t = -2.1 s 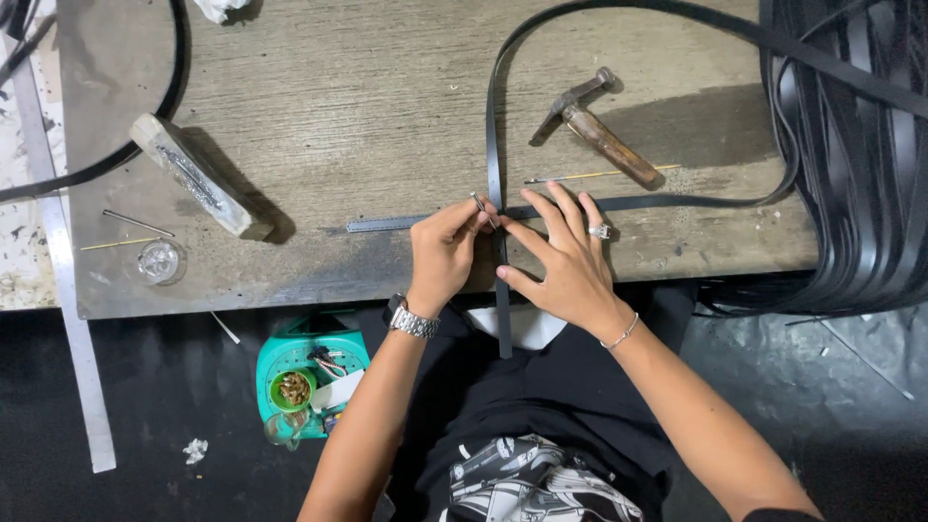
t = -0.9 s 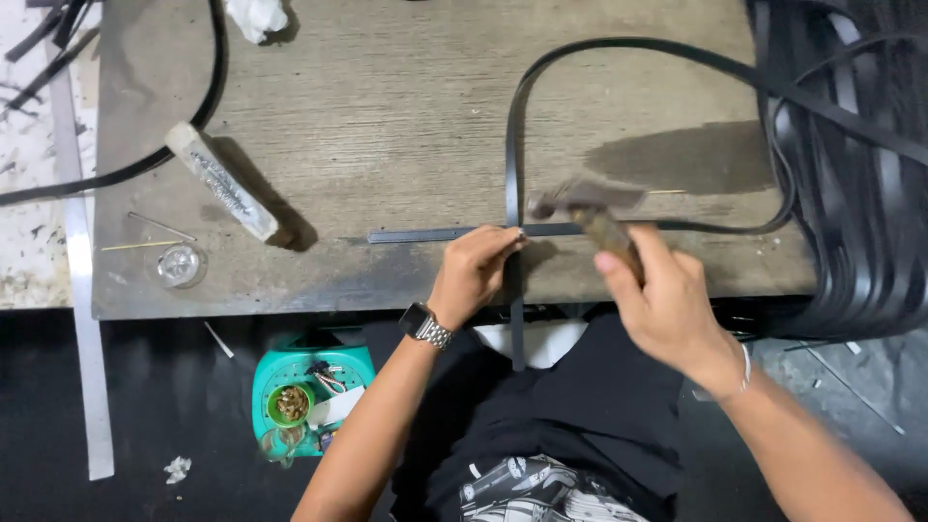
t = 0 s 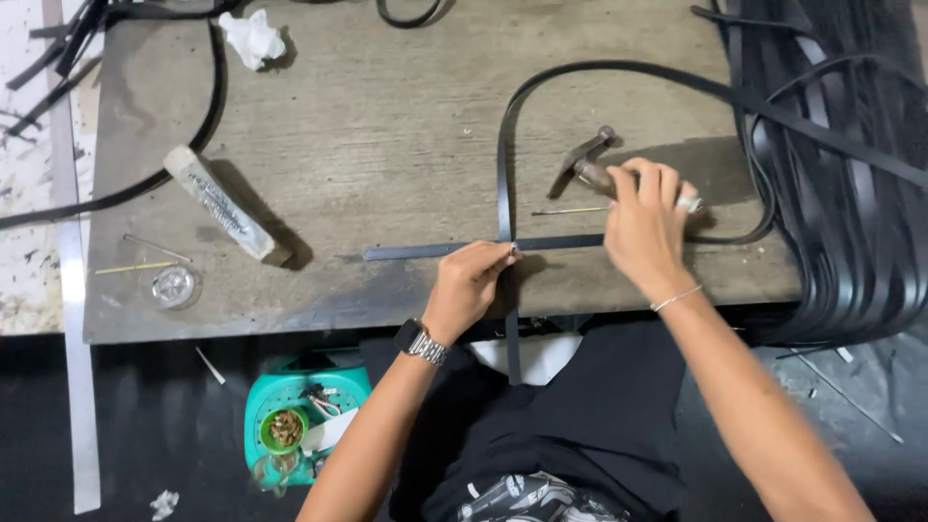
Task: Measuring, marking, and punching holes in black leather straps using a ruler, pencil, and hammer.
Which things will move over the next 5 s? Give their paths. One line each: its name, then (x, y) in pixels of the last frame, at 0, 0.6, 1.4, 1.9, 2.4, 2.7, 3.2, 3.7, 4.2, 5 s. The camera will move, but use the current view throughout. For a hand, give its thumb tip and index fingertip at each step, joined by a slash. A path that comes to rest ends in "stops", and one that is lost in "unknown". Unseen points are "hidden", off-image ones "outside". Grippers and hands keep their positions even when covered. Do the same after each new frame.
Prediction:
thin metal hole punch: (513, 252) (462, 228) (456, 226) (457, 227) (447, 225) (456, 228) (483, 237) (489, 241) (479, 235) (466, 233)
long black leather strap: (505, 188) (503, 198) (499, 197) (488, 198) (489, 195) stops
left hand: (508, 253)/(518, 249) (456, 225)/(471, 226) (451, 222)/(465, 220) (453, 224)/(466, 222) (444, 220)/(455, 219) (455, 224)/(464, 221) (483, 233)/(494, 233) (492, 244)/(499, 238) (475, 233)/(484, 228) (461, 229)/(470, 222)
right hand: (615, 208)/(612, 174) (504, 288)/(512, 242) (498, 303)/(497, 260) (507, 343)/(507, 337) (477, 317)/(485, 266) (500, 310)/(503, 280) (506, 310)/(507, 251) (505, 309)/(506, 252) (505, 305)/(505, 250) (506, 256)/(502, 263)

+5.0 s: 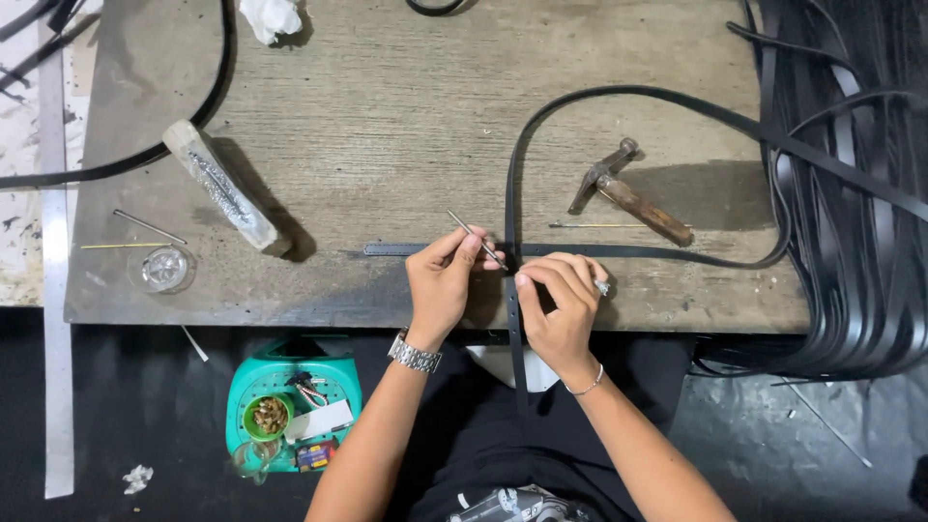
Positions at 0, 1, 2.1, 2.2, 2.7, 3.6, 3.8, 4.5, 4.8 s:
hammer with wooden handle: (624, 196) (624, 196) (624, 196) (624, 196) (624, 196) (598, 272) (581, 287) (625, 195) (625, 195)
thin metal hole punch: (477, 241) (500, 250) (502, 251) (502, 251) (518, 268) (521, 272) (517, 266) (514, 269) (487, 249)
left hand: (473, 236)/(482, 229) (502, 251)/(510, 248) (501, 254)/(511, 246) (500, 254)/(510, 246) (514, 267)/(527, 260) (517, 274)/(524, 275) (512, 271)/(524, 274) (512, 269)/(521, 269) (494, 250)/(502, 252)
right hand: (518, 270)/(514, 276) (509, 303)/(518, 258) (509, 301)/(517, 256) (508, 302)/(516, 257) (552, 262)/(568, 222) (612, 304)/(616, 287) (584, 314)/(599, 295) (514, 292)/(517, 244) (500, 310)/(515, 254)

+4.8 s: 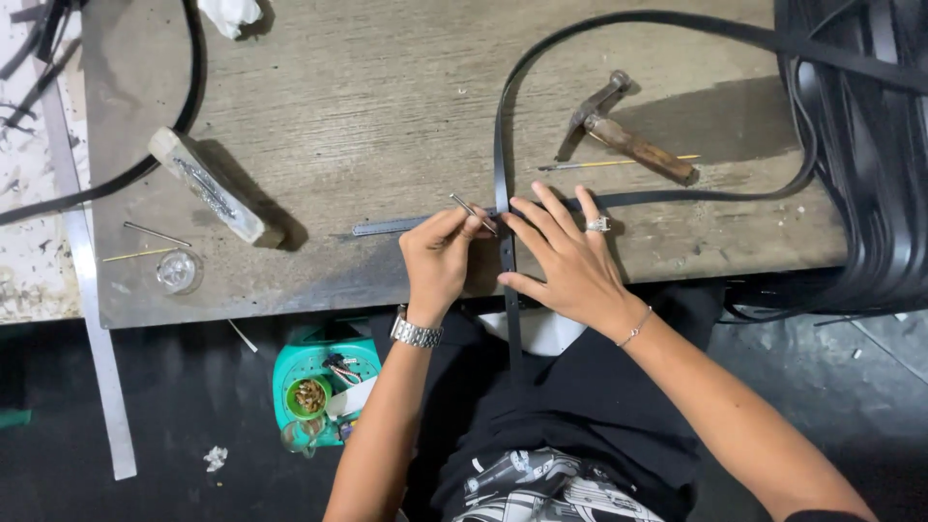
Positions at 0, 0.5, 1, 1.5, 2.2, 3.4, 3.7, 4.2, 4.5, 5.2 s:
thin metal hole punch: (473, 213) (487, 211) (486, 211) (485, 209) (507, 221) (510, 218) (498, 209) (485, 208) (488, 206) (506, 218)
left hand: (481, 213)/(488, 215) (490, 215)/(496, 205) (491, 215)/(497, 202) (492, 214)/(498, 200) (502, 222)/(515, 215) (503, 222)/(512, 213) (496, 213)/(505, 210) (493, 212)/(499, 205) (495, 215)/(500, 206) (499, 225)/(510, 209)
right hand: (495, 275)/(505, 215) (495, 277)/(504, 215) (496, 276)/(507, 216) (495, 278)/(509, 216) (622, 160)/(642, 133) (624, 157)/(640, 135) (504, 242)/(504, 199) (501, 263)/(507, 218) (503, 264)/(507, 218) (621, 150)/(641, 130)

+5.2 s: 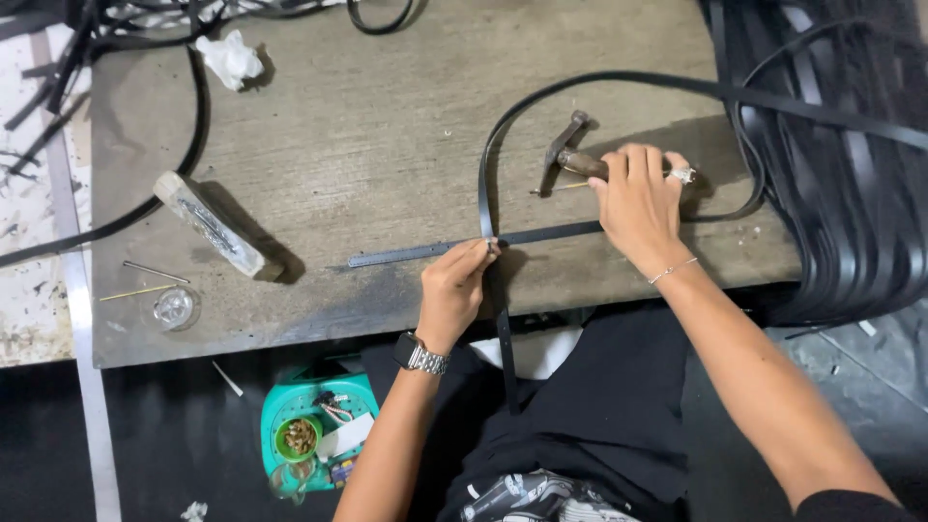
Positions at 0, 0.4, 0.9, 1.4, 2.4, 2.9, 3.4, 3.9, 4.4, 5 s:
hammer with wooden handle: (590, 165) (557, 251) (553, 251) (577, 182) (577, 182) (577, 182) (576, 172) (560, 247) (557, 232) (587, 178)
right hand: (592, 181)/(609, 163) (557, 277)/(561, 253) (560, 277)/(567, 260) (516, 249)/(522, 206) (495, 285)/(496, 248) (504, 274)/(505, 236) (584, 191)/(589, 166) (557, 274)/(562, 242) (552, 255)/(561, 225) (497, 266)/(488, 225)

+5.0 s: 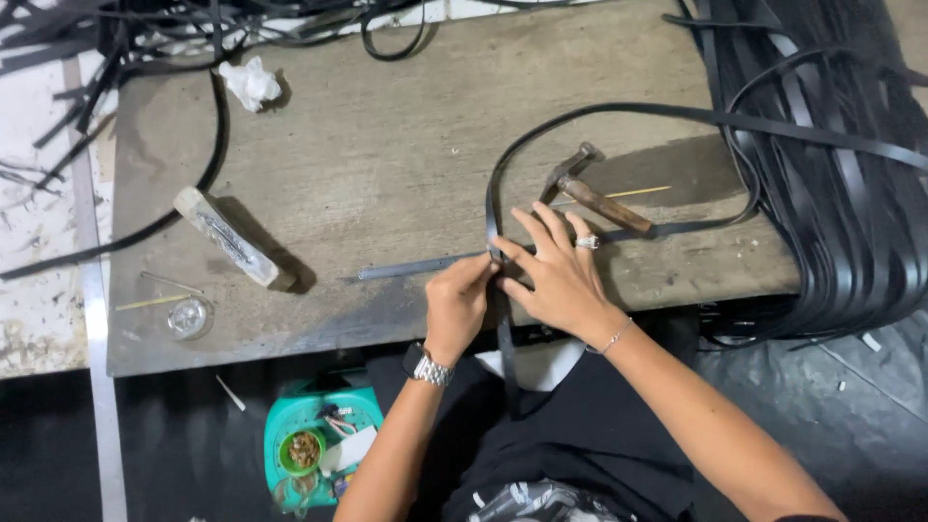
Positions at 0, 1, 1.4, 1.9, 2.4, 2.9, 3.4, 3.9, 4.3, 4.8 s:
hammer with wooden handle: (590, 197) (590, 197) (590, 197) (590, 185) (569, 261) (589, 205) (596, 194) stops
thin metal hole punch: (494, 260) (486, 256) (489, 260) (500, 266) (498, 266) (499, 263) (493, 261) (477, 251) (482, 251) (497, 265)
right hand: (503, 281)/(495, 241) (500, 300)/(499, 258) (499, 301)/(504, 265) (590, 200)/(604, 184) (573, 281)/(574, 265) (584, 225)/(601, 200) (494, 286)/(493, 243) (494, 302)/(498, 259) (495, 301)/(497, 260) (588, 224)/(610, 189)

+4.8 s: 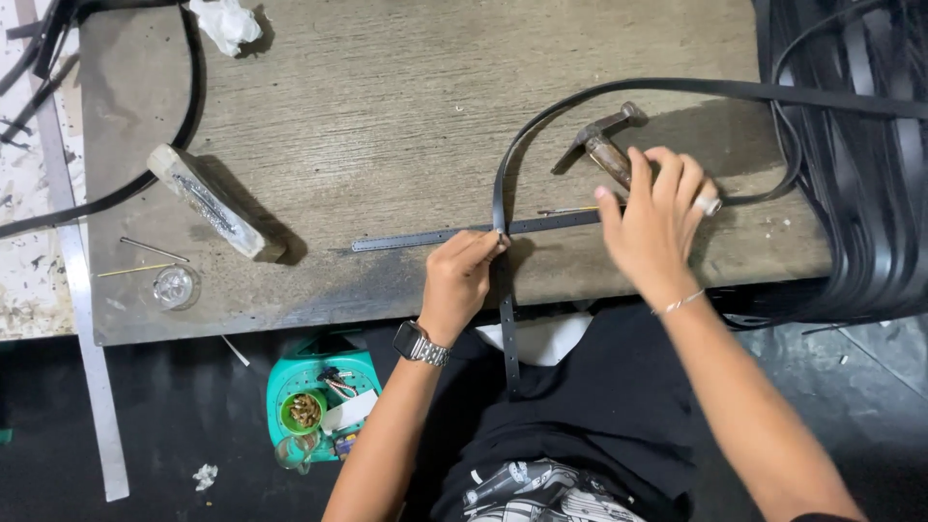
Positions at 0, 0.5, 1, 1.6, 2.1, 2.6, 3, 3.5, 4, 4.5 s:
hammer with wooden handle: (613, 161) (567, 245) (586, 232) (618, 168) (618, 168) (618, 168) (618, 168) (618, 168) (615, 163) (575, 243)
thin metal hole punch: (502, 239) (503, 240) (506, 237) (481, 229) (478, 228) (485, 230) (485, 229) (487, 230) (501, 238) (503, 237)
left hand: (495, 244)/(508, 237) (494, 246)/(506, 240) (489, 246)/(506, 240) (490, 240)/(497, 237) (483, 235)/(488, 221) (487, 239)/(492, 223) (490, 236)/(494, 224) (485, 238)/(497, 226) (486, 244)/(504, 233) (497, 245)/(506, 238)
right hand: (603, 194)/(631, 155) (562, 269)/(576, 244) (581, 255)/(592, 228) (498, 261)/(499, 218) (497, 292)/(503, 247) (498, 292)/(504, 245) (499, 292)/(505, 247) (502, 291)/(505, 246) (623, 193)/(643, 174) (578, 265)/(584, 261)

